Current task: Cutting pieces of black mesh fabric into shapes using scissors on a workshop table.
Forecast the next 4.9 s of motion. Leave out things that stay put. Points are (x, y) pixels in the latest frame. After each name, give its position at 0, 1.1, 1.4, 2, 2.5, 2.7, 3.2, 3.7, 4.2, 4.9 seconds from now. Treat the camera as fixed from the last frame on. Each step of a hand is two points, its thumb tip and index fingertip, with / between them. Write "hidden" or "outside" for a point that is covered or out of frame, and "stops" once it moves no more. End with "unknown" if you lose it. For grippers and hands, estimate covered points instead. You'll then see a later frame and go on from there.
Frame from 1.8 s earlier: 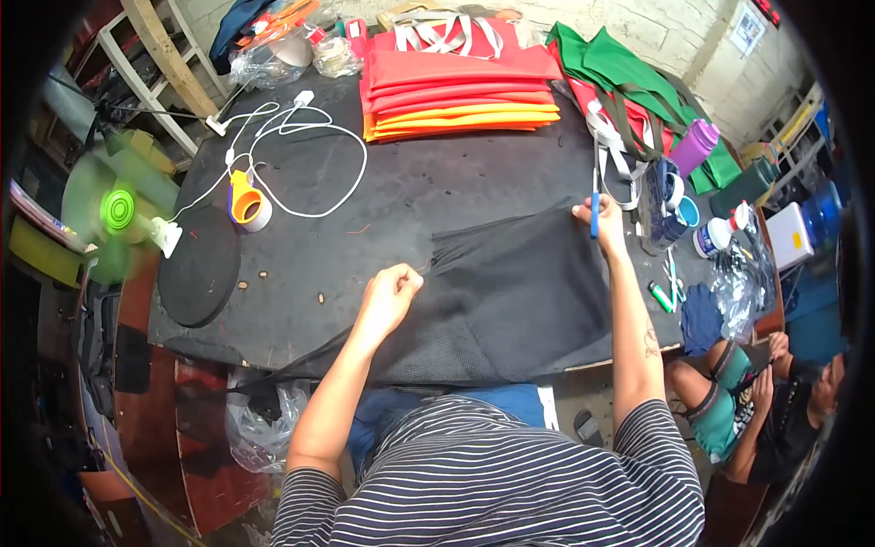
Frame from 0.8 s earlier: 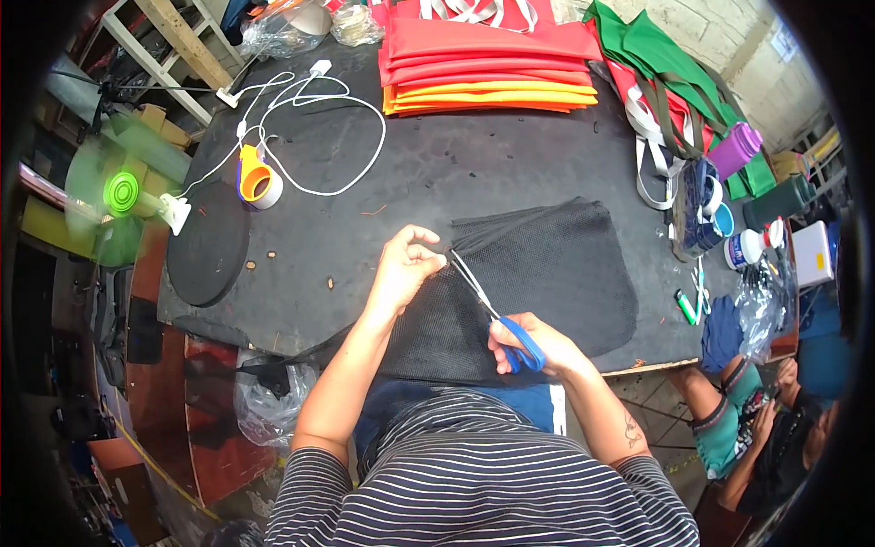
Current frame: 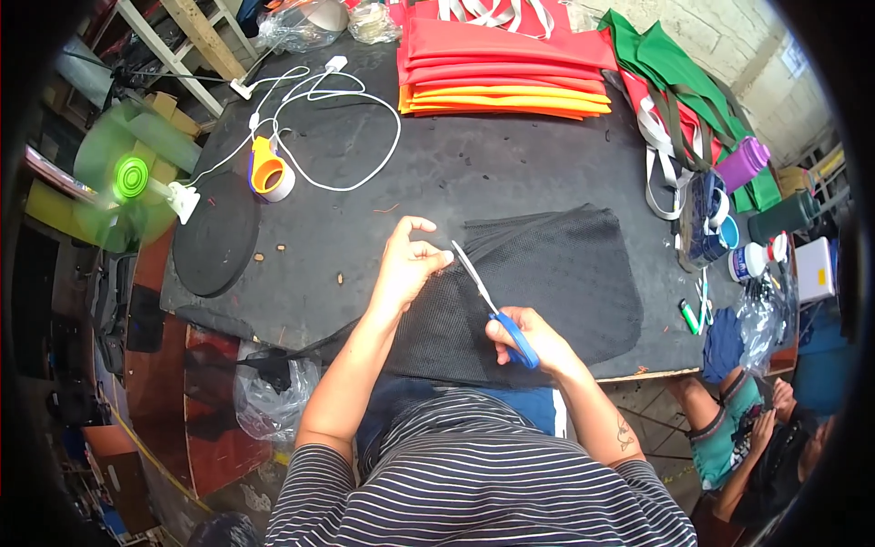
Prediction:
blue-handled scissors: (496, 312) (441, 232) (390, 205) (435, 199) (513, 141) (556, 74) (687, 167) (758, 210) (792, 235) (665, 213)
long black mesh fabric strip: (444, 325) (408, 344) (311, 349) (300, 351) (144, 365) (213, 245) (403, 435) (576, 338) (598, 385) (501, 316)
left hand: (449, 256)/(433, 230) (390, 244)/(386, 235) (212, 309)/(237, 318) (193, 355)/(190, 353) unknown
right hand: (485, 322)/(495, 337) (416, 284)/(422, 264) (392, 258)/(399, 241) (427, 206)/(397, 237) (482, 159)/(472, 138) (599, 91)/(589, 76) (684, 178)/(681, 184) (736, 254)/(717, 210) (772, 268)/(759, 215) (641, 239)/(649, 223)

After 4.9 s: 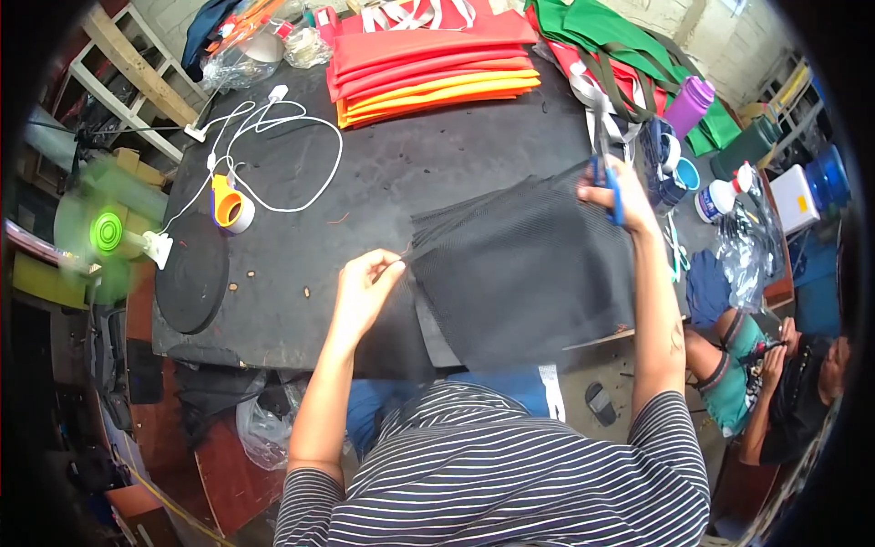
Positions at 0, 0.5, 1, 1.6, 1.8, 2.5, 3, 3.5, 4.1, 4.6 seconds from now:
blue-handled scissors: (606, 167) (487, 290) (459, 297) (451, 291) (450, 291) (449, 297) (498, 192) (715, 118) (634, 163) (495, 293)
long black mesh fabric strip: (458, 298) (409, 313) (401, 316) (398, 319) (398, 319) (395, 326) (436, 316) (562, 294) (461, 300) (423, 323)
left hand: (404, 268)/(404, 268) (404, 251)/(411, 254) (398, 247)/(405, 252) (400, 247)/(408, 253) (399, 247)/(407, 254) (395, 251)/(402, 253) (444, 206)/(448, 200) (479, 324)/(489, 305) (398, 270)/(398, 272) (408, 249)/(412, 252)
right hand: (586, 196)/(592, 180) (493, 293)/(485, 322) (454, 302)/(464, 327) (443, 301)/(454, 318) (441, 306)/(454, 320) (438, 319)/(455, 326) (461, 234)/(469, 218) (697, 124)/(685, 106) (603, 191)/(609, 182) (499, 300)/(493, 323)

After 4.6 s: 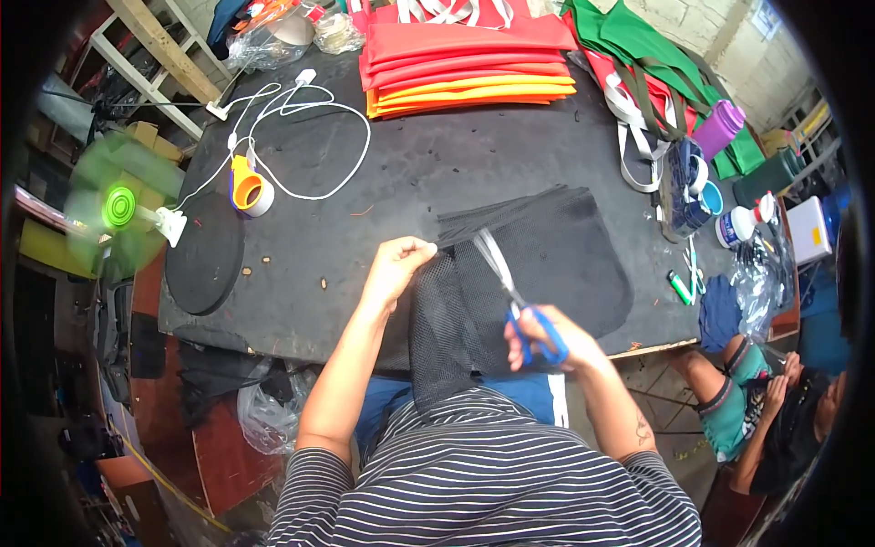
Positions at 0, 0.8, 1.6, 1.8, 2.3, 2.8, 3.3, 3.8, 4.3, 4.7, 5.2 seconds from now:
blue-handled scissors: (518, 302) (479, 294) (477, 310) (475, 309) (489, 293) (723, 180) (778, 224) (755, 219) (573, 228) (491, 316) (482, 306)
long black mesh fabric strip: (440, 325) (435, 329) (435, 331) (434, 332) (436, 335) (568, 312) (581, 323) (544, 340) (452, 318) (437, 324) (431, 326)
left hand: (432, 249)/(435, 252) (426, 252)/(431, 258) (425, 253)/(429, 258) (427, 256)/(431, 260) (431, 260)/(433, 260) (477, 341)/(480, 328) (469, 340)/(468, 309) (432, 347)/(436, 348) (431, 264)/(434, 268) stops
right hand: (523, 310)/(512, 332) (473, 302)/(474, 326) (467, 328)/(475, 337) (464, 329)/(474, 337) (473, 320)/(480, 321) (715, 218)/(697, 182) (750, 238)/(743, 207) (724, 236)/(718, 217) (554, 240)/(561, 247) (490, 325)/(498, 350) (472, 317)/(483, 333)

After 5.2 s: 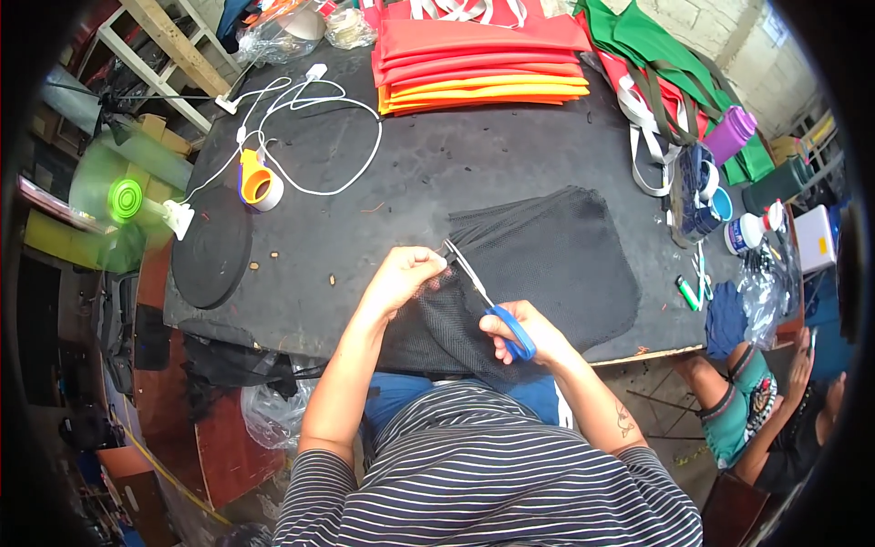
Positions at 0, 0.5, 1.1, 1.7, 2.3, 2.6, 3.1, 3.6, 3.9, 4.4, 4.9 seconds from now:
blue-handled scissors: (492, 306) (489, 314) (489, 317) (490, 320) (574, 207) (783, 177) (711, 191) (540, 308) (500, 340) (489, 326) (482, 324)
long black mesh fabric strip: (440, 325) (438, 329) (437, 330) (435, 333) (466, 323) (525, 318) (491, 334) (443, 330) (438, 338) stops
left hand: (444, 261)/(448, 270) (442, 262)/(443, 271) (442, 265)/(445, 273) (443, 268)/(444, 275) (462, 269)/(465, 255) (399, 345)/(404, 342) (441, 318)/(436, 319) (438, 273)/(437, 270) (440, 285)/(444, 272) (440, 275)/(442, 269) (435, 266)/(442, 270)

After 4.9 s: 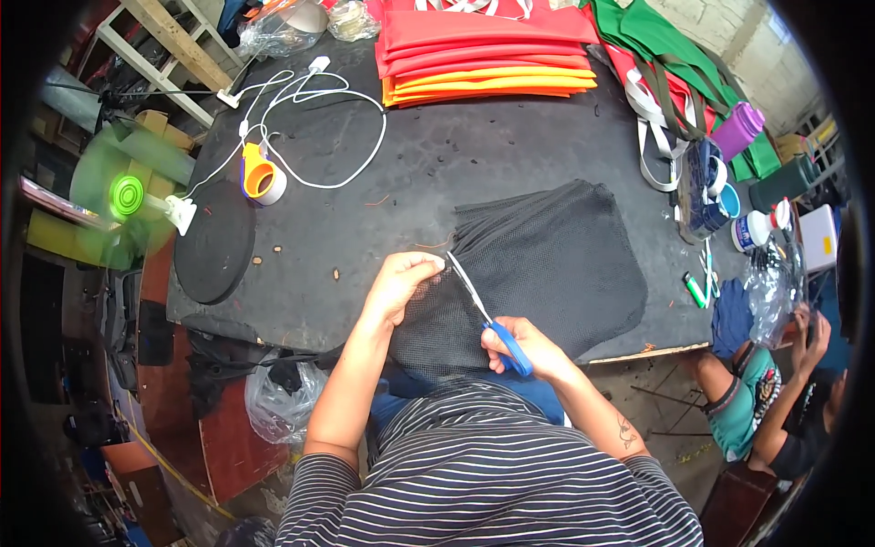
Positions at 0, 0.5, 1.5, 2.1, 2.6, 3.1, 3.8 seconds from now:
blue-handled scissors: (488, 320) (485, 318) (496, 266) (487, 247) (492, 254) (486, 273) (495, 269)
left hand: (440, 260)/(447, 264) (438, 261)/(446, 264) (425, 266)/(420, 258) (422, 284)/(426, 280) (423, 261)/(436, 263) (411, 260)/(426, 278) (427, 283)/(438, 287)
right hand: (480, 334)/(486, 347) (476, 335)/(487, 344) (464, 307)/(484, 282) (464, 289)/(475, 270) (468, 298)/(478, 278) (472, 312)/(481, 292) (474, 315)/(482, 291)

